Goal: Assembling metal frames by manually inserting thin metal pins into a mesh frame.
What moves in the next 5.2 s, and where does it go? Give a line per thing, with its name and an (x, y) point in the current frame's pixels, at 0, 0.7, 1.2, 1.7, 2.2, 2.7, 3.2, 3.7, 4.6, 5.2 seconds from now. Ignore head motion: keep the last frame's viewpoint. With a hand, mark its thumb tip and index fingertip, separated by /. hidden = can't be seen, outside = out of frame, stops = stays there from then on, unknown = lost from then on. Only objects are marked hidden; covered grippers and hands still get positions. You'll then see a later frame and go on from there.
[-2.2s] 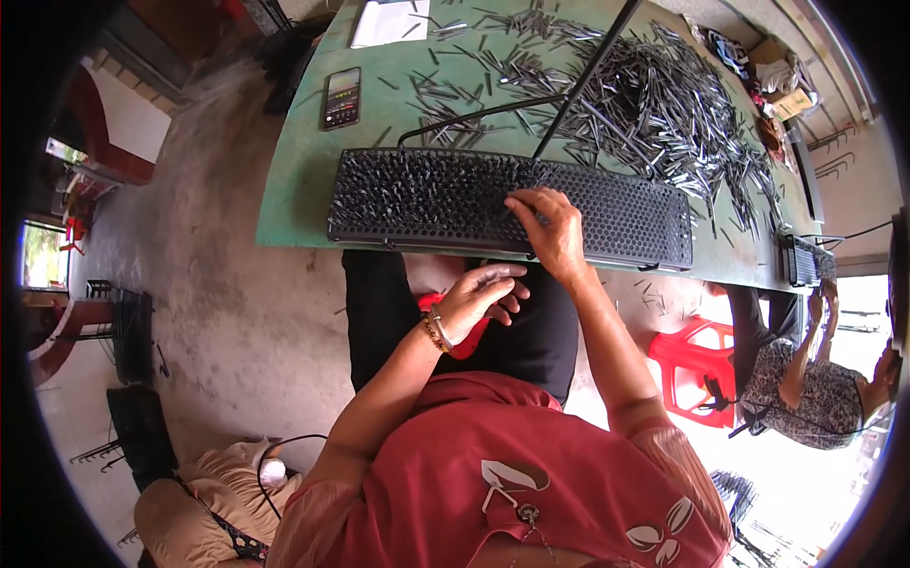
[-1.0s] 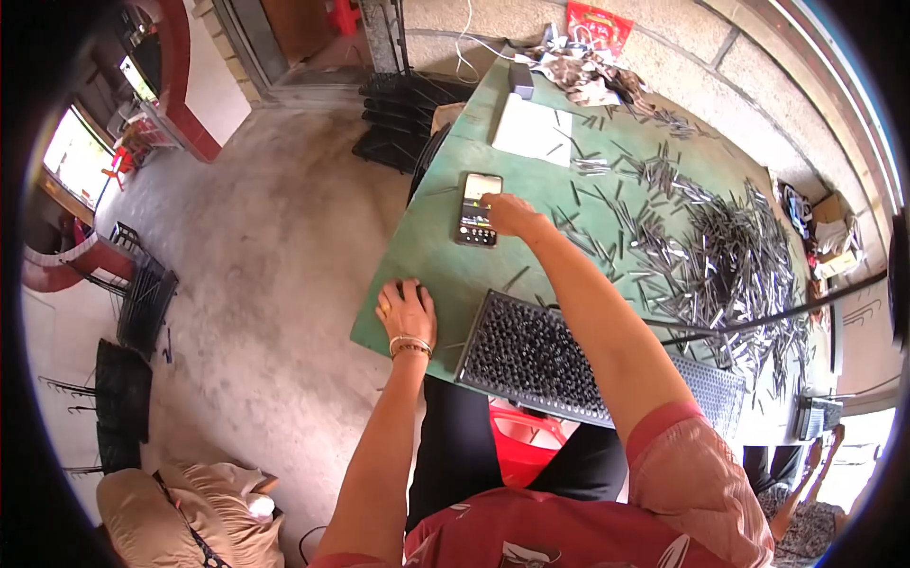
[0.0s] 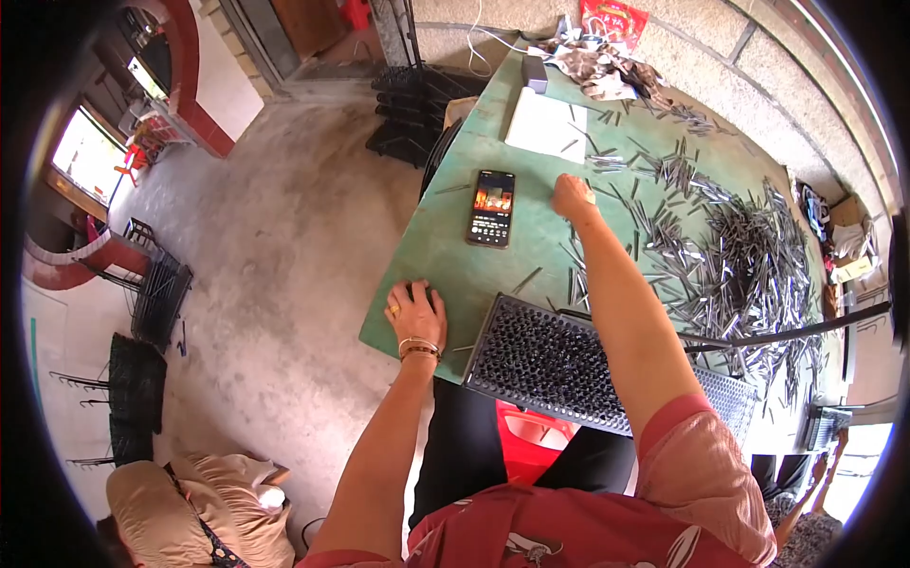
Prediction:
bundle of thin metal pins: hidden hidden hidden hidden hidden hidden (699, 276) (671, 259) (691, 285) (688, 268)
left hand: (431, 295)/(424, 285) (428, 289)/(418, 281) (529, 212)/(522, 211) (631, 225)/(606, 205) (706, 242)/(689, 244) (721, 243)/(703, 251) (716, 281)/(697, 263) (696, 270)/(675, 253) (714, 281)/(678, 266) (684, 262)/(678, 268)
right hand: (559, 197)/(559, 193) (503, 311)/(496, 290) (770, 364)/(764, 373) (771, 261)/(784, 266) (750, 259)/(759, 263) (712, 272)/(724, 263) (771, 340)/(768, 332) (751, 455)/(746, 453) (694, 297)/(698, 299) (718, 292)/(709, 289)

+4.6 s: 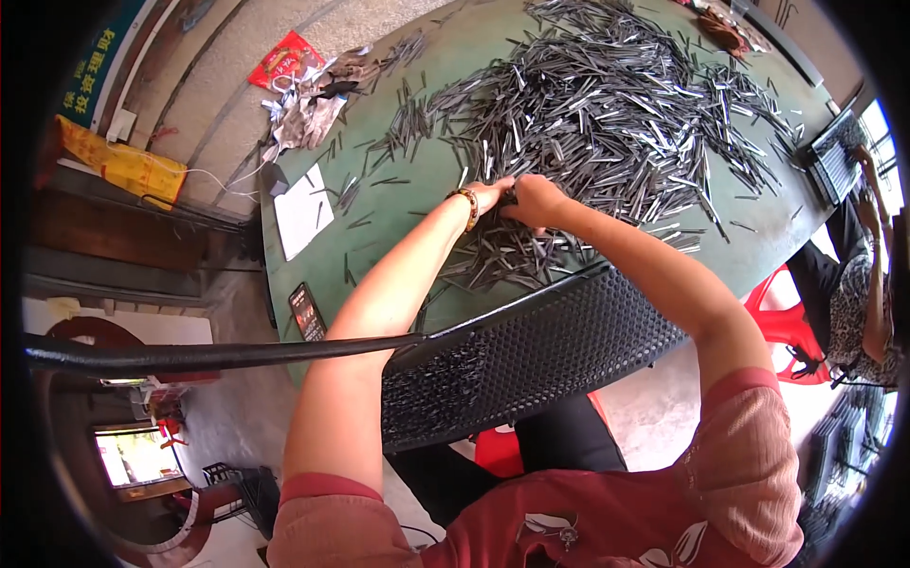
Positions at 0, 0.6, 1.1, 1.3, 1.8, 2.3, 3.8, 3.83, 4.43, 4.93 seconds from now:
black perforated mesh frame: (519, 362) (519, 362) (527, 358) (527, 360) (504, 363) (504, 363) (512, 357) (511, 353) (480, 339) (445, 369)
bundle of thin metal pins: (500, 203) (470, 202) (425, 195) (433, 197) (431, 167) (436, 161) (320, 259) (311, 285) (451, 479) (467, 452)
left hand: (516, 176)/(486, 192) (478, 188)/(481, 197) (437, 184)/(430, 188) (445, 184)/(443, 186) (414, 135)/(422, 145) (437, 146)/(457, 145) (296, 228)/(305, 233) (286, 254)/(297, 259) (453, 466)/(462, 465) (478, 442)/(486, 437)
right hand: (506, 214)/(520, 206) (498, 202)/(498, 202) (661, 245)/(657, 237) (672, 273)/(670, 265) (571, 150)/(548, 155) (420, 103)/(410, 126) (677, 247)/(667, 243) (684, 254)/(675, 247) (659, 266)/(663, 252) (566, 329)/(568, 311)

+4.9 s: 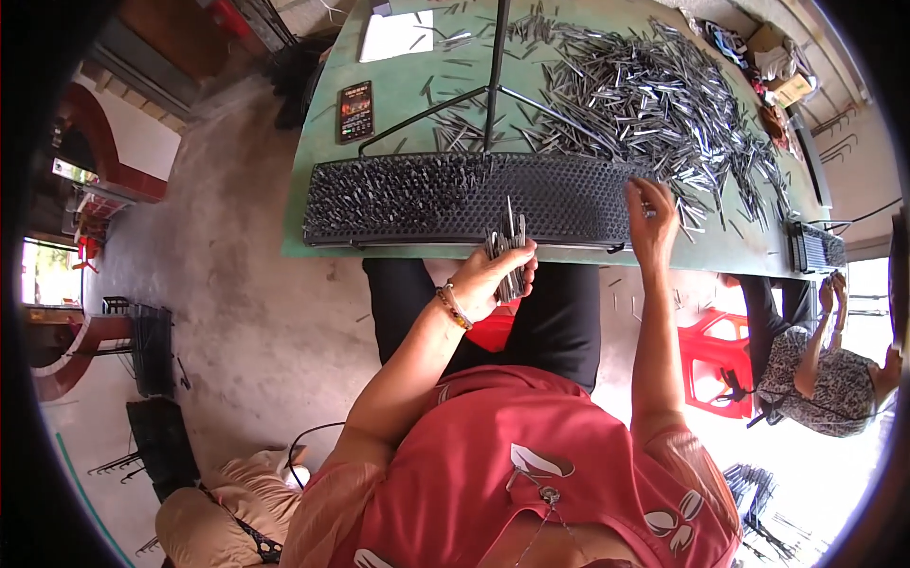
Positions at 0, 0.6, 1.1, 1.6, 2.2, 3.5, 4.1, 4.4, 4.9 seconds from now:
thin metal pin: hidden (533, 204) (527, 136) (514, 146) hidden hidden hidden hidden hidden
thin metal pin: hidden hidden hidden hidden hidden (527, 242) (549, 193) (526, 144) (518, 155)
right hand: (632, 190)/(634, 182) (542, 186)/(538, 188) (527, 147)/(533, 136) (516, 153)/(517, 134) (515, 157)/(514, 140) (531, 221)/(534, 224) (548, 181)/(550, 176) (532, 146)/(533, 139) (525, 159)/(526, 147)

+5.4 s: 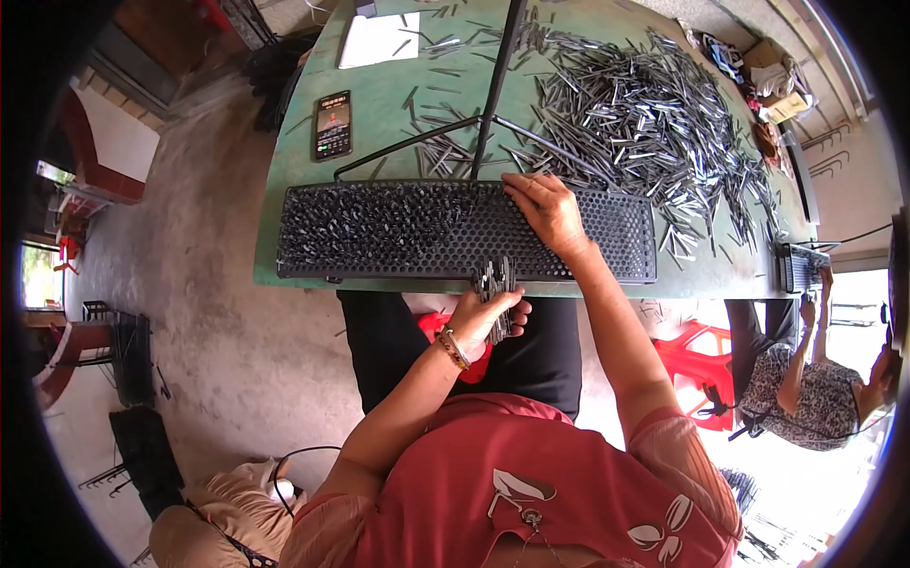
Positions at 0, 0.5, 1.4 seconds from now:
right hand: (513, 195)/(509, 178) (519, 217)/(519, 211) (544, 174)/(544, 166)

